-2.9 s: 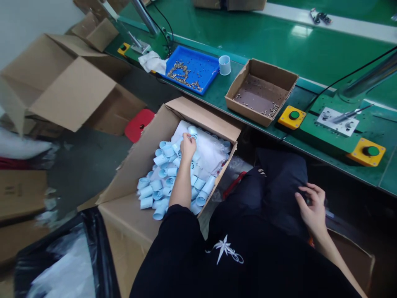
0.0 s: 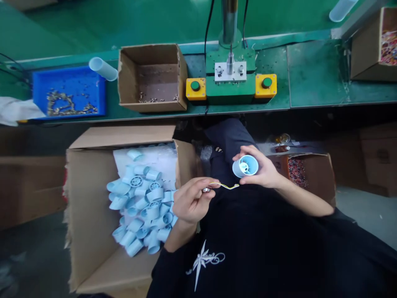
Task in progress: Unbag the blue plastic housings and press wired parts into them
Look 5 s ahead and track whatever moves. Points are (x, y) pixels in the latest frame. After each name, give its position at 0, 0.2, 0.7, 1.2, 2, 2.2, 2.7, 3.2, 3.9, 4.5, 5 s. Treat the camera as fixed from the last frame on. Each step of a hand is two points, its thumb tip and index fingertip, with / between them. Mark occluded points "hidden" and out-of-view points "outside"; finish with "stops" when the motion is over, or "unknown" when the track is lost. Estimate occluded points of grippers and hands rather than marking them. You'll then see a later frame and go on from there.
light blue plastic housing: (246, 166) (242, 171) (242, 174) (239, 174) (235, 175) (233, 176) (232, 172) (232, 168) (239, 105) (235, 43) (233, 53)
small metal part with yellow wire: (216, 186) (221, 184) (232, 180) (227, 180) (222, 178) hidden hidden hidden hidden hidden hidden
left hand: (212, 190)/(208, 180) (218, 188)/(214, 180) (231, 185)/(230, 181) (225, 183)/(223, 179) (214, 183)/(221, 178) (226, 184)/(233, 178) (231, 174)/(234, 171) (238, 161)/(233, 146) (231, 103)/(234, 99) (230, 78)/(235, 83) (233, 90)/(237, 91)
right hand: (242, 186)/(238, 152) (234, 188)/(232, 162) (233, 187)/(232, 163) (232, 185)/(230, 163) (231, 180)/(225, 166) (229, 182)/(221, 168) (226, 181)/(222, 161) (229, 172)/(223, 154) (230, 112)/(234, 85) (221, 52)/(235, 21) (222, 57)/(234, 45)

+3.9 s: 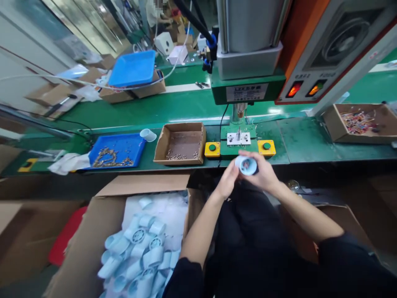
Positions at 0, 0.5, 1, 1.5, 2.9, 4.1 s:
light blue plastic housing: (246, 165) (241, 127) (239, 130) stops
left hand: (240, 164)/(241, 158) (237, 144)/(241, 147) (240, 153)/(243, 152) (214, 149)/(215, 145) (194, 152)/(194, 149) (246, 127)/(238, 130)
right hand: (240, 171)/(242, 153) (232, 132)/(240, 117) (232, 133)/(240, 125) (260, 144)/(260, 146) (264, 148)/(265, 146) (263, 148)/(263, 146)

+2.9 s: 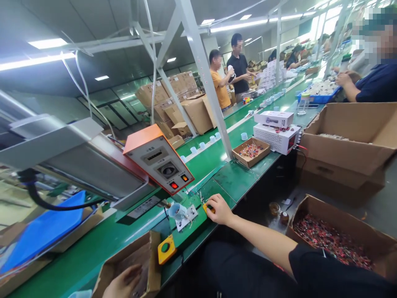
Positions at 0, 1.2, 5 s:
left hand: (140, 275)/(141, 271) (176, 210)/(173, 216) unknown

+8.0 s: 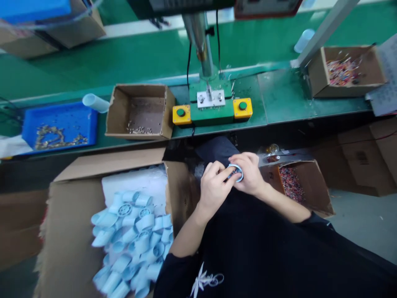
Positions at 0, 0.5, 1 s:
light blue plastic housing: (235, 172) (232, 178) (227, 182)
left hand: (237, 171)/(234, 169) (234, 171)/(225, 159) unknown
right hand: (230, 173)/(229, 165) (224, 181)/(228, 169) (218, 184)/(218, 173)

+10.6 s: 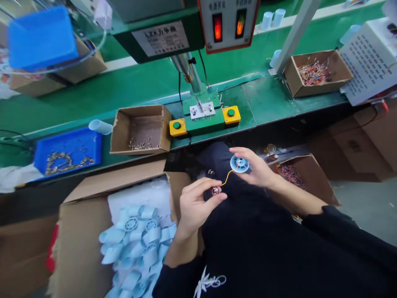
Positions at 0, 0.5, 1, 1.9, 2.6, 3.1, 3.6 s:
light blue plastic housing: (240, 163) (237, 168) (233, 170) (230, 172) (229, 174) (226, 174) (208, 159)
small metal part with red and yellow wires: (218, 189) (220, 183) (221, 181) (231, 179) hidden hidden hidden
left hand: (228, 193)/(223, 185) (228, 184)/(225, 180) (223, 181)/(224, 178) (231, 180)/(235, 175) (231, 172)/(227, 170) (234, 173)/(225, 156) (217, 162)/(206, 146)
right hand: (235, 172)/(233, 157) (237, 171)/(229, 164) (236, 172)/(225, 162) (230, 177)/(222, 164) (227, 176)/(220, 165) (227, 177)/(220, 168) (212, 162)/(201, 162)

